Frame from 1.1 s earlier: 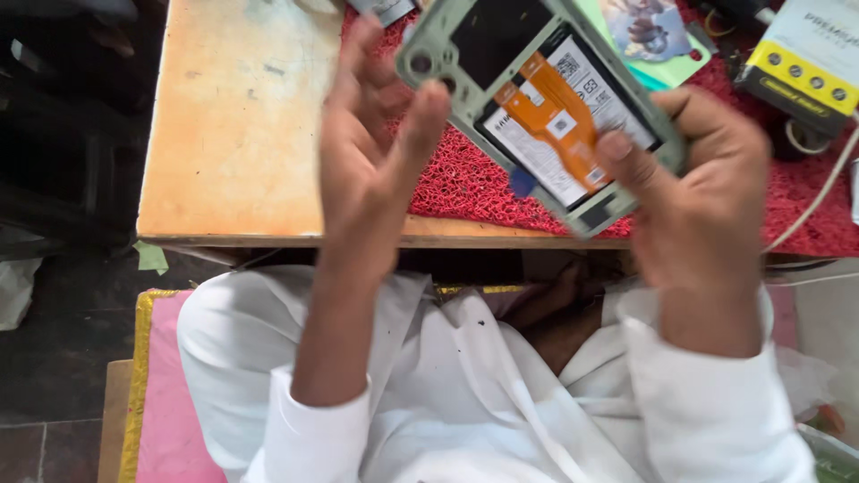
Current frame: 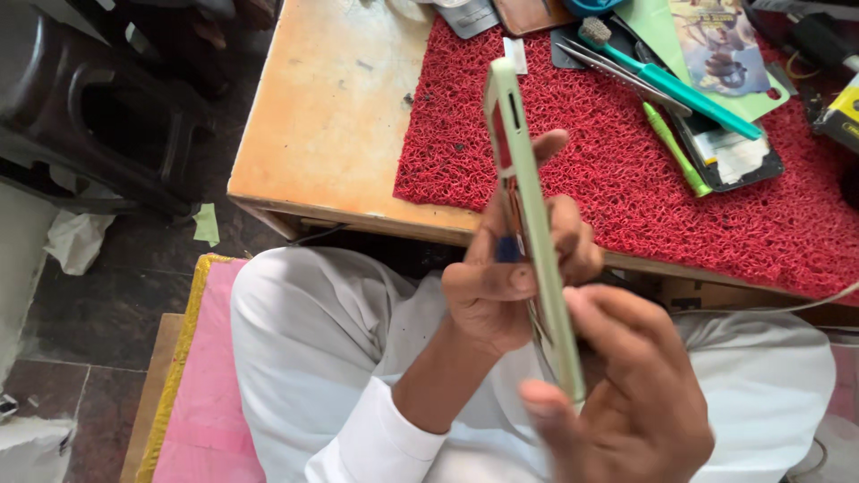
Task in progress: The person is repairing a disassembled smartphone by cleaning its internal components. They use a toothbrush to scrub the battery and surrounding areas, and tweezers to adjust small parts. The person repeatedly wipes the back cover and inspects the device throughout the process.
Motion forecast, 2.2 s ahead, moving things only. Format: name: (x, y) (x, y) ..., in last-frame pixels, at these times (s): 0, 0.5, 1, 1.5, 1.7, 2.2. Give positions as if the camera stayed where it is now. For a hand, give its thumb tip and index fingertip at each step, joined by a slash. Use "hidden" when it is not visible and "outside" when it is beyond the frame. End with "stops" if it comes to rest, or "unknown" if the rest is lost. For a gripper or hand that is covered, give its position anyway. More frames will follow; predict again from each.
pale green smartphone with exposed battery: (534, 231) (528, 222) (517, 249) (529, 221) (538, 227) (546, 238)
left hand: (539, 283)/(554, 146) (560, 255)/(510, 174) (524, 280)/(442, 155) (546, 250)/(498, 155) (553, 254)/(496, 156) (592, 284)/(554, 179)
right hand: (524, 372)/(584, 308) (647, 324)/(613, 283) (619, 320)/(578, 312) (641, 304)/(574, 273) (648, 296)/(573, 275) (638, 326)/(582, 316)

